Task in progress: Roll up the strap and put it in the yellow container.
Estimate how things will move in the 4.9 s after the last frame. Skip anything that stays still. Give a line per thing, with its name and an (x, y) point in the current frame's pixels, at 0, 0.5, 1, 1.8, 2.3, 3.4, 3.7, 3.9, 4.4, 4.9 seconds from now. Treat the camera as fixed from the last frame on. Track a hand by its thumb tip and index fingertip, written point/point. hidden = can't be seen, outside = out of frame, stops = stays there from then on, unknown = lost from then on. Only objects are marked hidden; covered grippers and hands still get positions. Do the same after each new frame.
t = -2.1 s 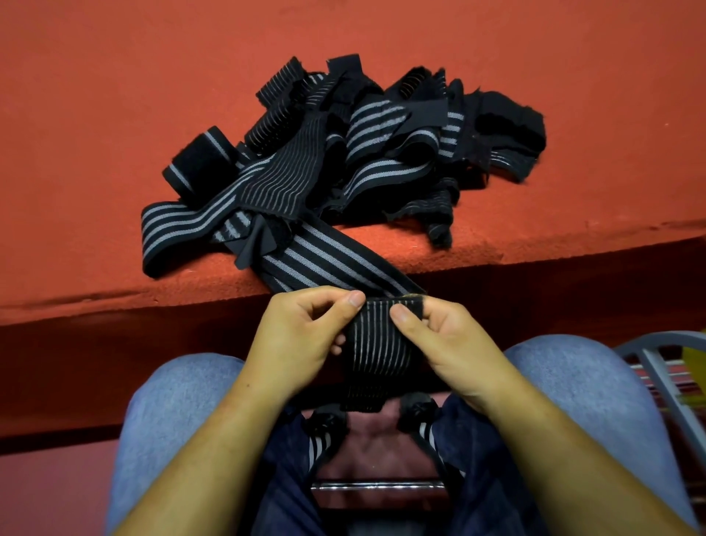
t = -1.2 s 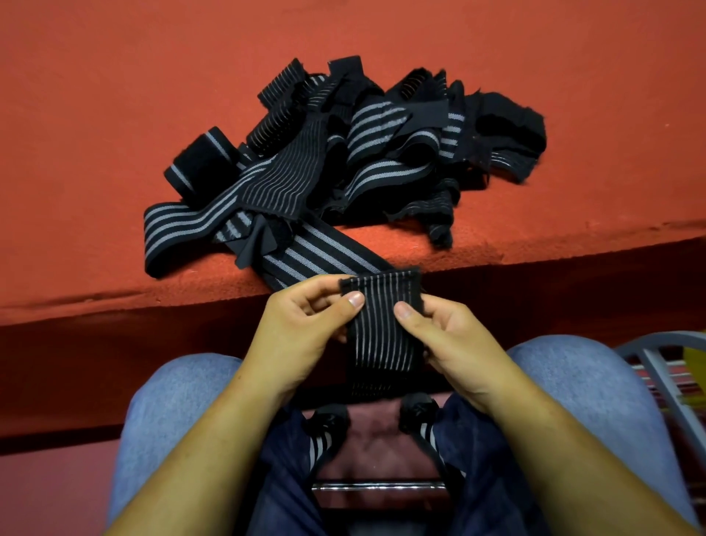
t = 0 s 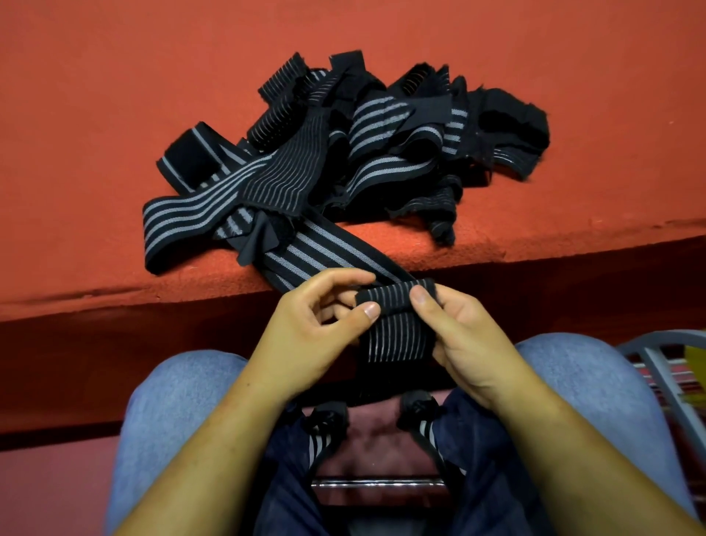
left hand: (376, 309)/(377, 283) (370, 303)/(373, 294) (368, 302)/(374, 287) (373, 306)/(378, 293) (373, 302)/(376, 282) (365, 300)/(377, 284) (365, 298)/(381, 288) (378, 311)/(384, 295) (373, 307)/(380, 288) (379, 320)/(383, 296)
right hand: (413, 289)/(387, 290) (401, 298)/(381, 297) (414, 290)/(383, 306) (402, 297)/(383, 293) (401, 289)/(381, 305) (408, 292)/(380, 296) (401, 289)/(389, 302) (400, 291)/(394, 307) (412, 286)/(373, 304) (401, 292)/(384, 302)

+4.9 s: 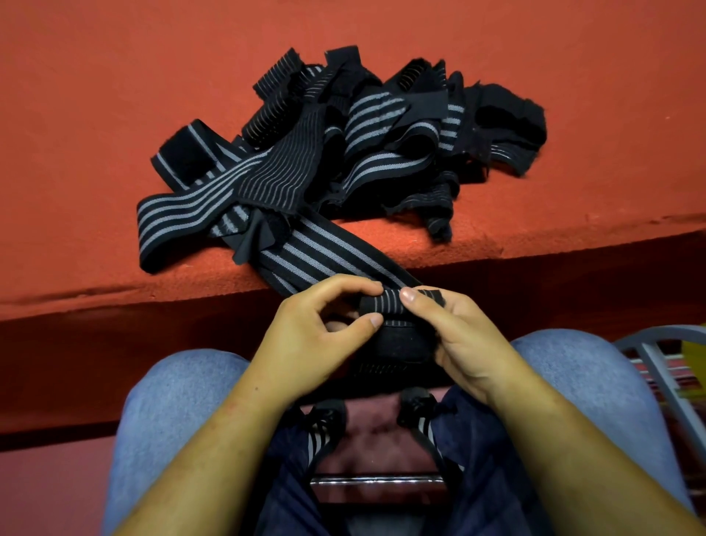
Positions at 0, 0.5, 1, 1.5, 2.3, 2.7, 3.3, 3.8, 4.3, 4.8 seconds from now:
left hand: (377, 318)/(381, 294) (374, 309)/(377, 285) (370, 311)/(375, 278) (374, 308)/(385, 283) (371, 317)/(383, 287) (367, 308)/(373, 282) (371, 310)/(377, 280) (372, 308)/(378, 279) (372, 314)/(383, 281) (379, 310)/(385, 279)
right hand: (399, 290)/(382, 300) (395, 298)/(386, 296) (393, 305)/(385, 302) (396, 298)/(385, 298) (401, 298)/(380, 295) (393, 306)/(382, 301) (394, 296)/(387, 302) (402, 294)/(378, 296) (416, 279)/(373, 297) (407, 283)/(390, 291)

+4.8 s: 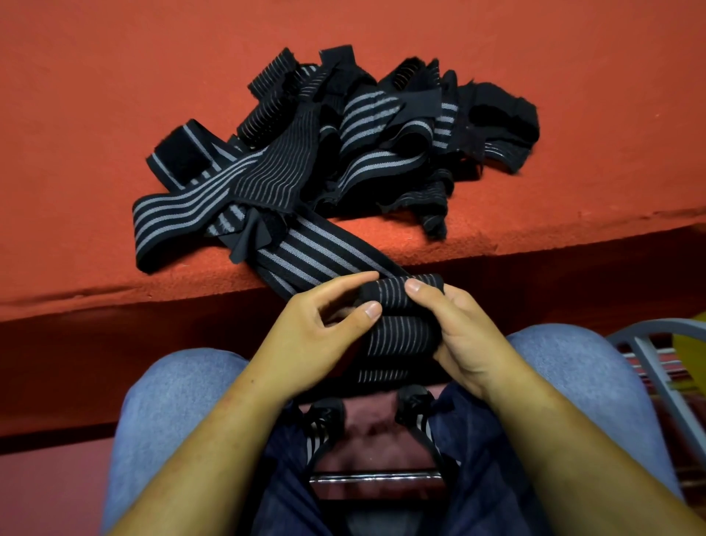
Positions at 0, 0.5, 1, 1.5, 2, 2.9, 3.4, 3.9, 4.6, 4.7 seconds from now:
black thin-striped elastic strap: (399, 307) (396, 309) (397, 309) (401, 314) (400, 312) (398, 310) (401, 308) (403, 307) (386, 314) (385, 317)
left hand: (374, 307)/(380, 277) (371, 308)/(372, 275) (370, 312)/(373, 274) (368, 296)/(387, 283) (372, 294)/(389, 298) (371, 304)/(381, 278) (375, 309)/(385, 274) (374, 316)/(385, 279) (381, 305)/(383, 294) (378, 308)/(380, 293)
right hand: (401, 280)/(386, 288) (398, 290)/(382, 292) (397, 285)/(384, 292) (400, 289)/(396, 298) (399, 288)/(392, 295) (407, 274)/(378, 288) (411, 269)/(384, 283) (403, 278)/(393, 287) (387, 301)/(379, 295) (384, 304)/(377, 300)

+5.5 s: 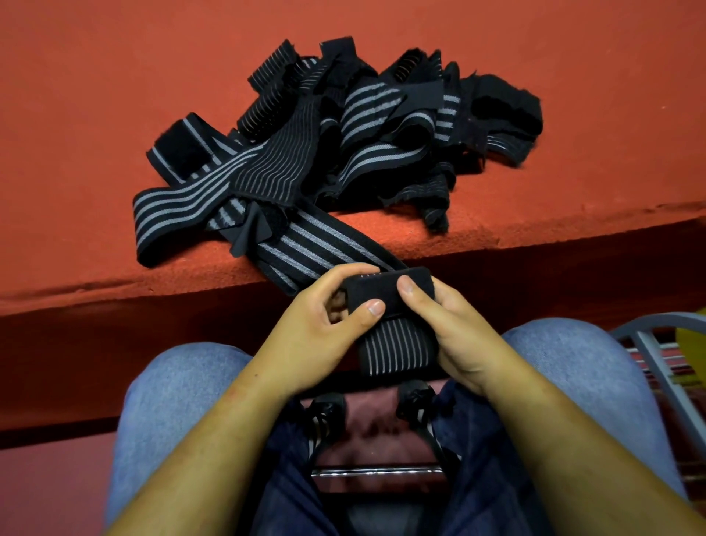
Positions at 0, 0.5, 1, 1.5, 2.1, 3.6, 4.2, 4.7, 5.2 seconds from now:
black thin-striped elastic strap: (390, 303) (393, 297) (395, 297) (397, 293) (399, 294) (411, 278) (420, 273) (397, 286) (412, 293)
left hand: (378, 306)/(379, 277) (379, 306)/(380, 261) (379, 313)/(386, 269) (384, 304)/(382, 271) (387, 317)/(383, 261) (383, 306)/(381, 294) (385, 298)/(382, 325) (376, 296)/(375, 272) (396, 305)/(393, 271)
right hand: (398, 285)/(379, 285) (405, 274)/(373, 288) (404, 273)/(373, 294) (401, 290)/(387, 282) (396, 279)/(394, 284) (425, 255)/(402, 262) (427, 252)/(412, 254) (396, 293)/(390, 271) (401, 306)/(406, 279)

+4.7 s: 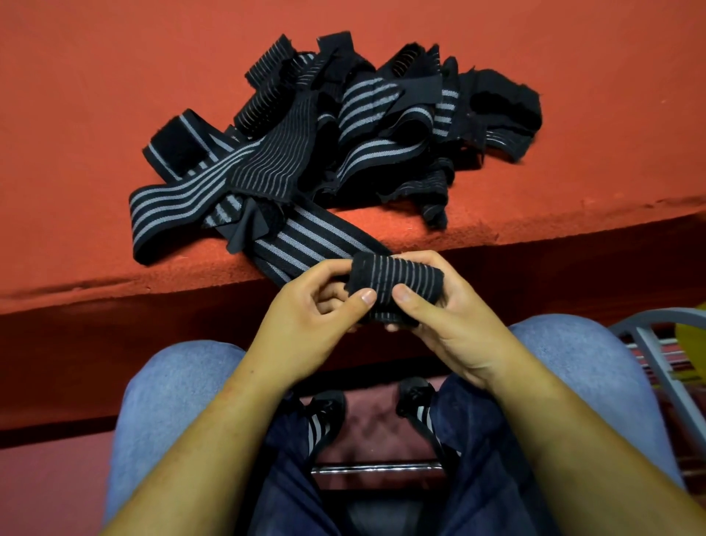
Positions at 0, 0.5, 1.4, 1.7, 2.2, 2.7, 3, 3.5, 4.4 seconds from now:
black thin-striped elastic strap: (395, 283) (410, 290) outside outside outside outside outside outside hidden
left hand: (374, 293)/(373, 268) (394, 302)/(391, 267) outside outside outside outside outside outside (313, 226)/(291, 173)
right hand: (394, 290)/(388, 268) (399, 303)/(404, 275) outside outside outside outside outside outside (415, 206)/(419, 223)

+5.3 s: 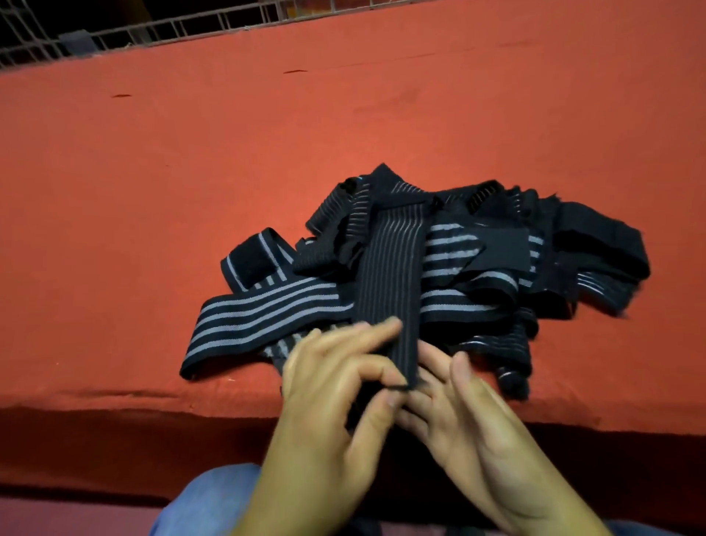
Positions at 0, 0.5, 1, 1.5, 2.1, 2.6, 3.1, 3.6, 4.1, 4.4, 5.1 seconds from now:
black thin-striped elastic strap: (390, 282) (434, 310) (473, 336) (490, 321) (536, 355) (521, 372) (506, 380) (497, 374) (503, 401) (502, 410) outside

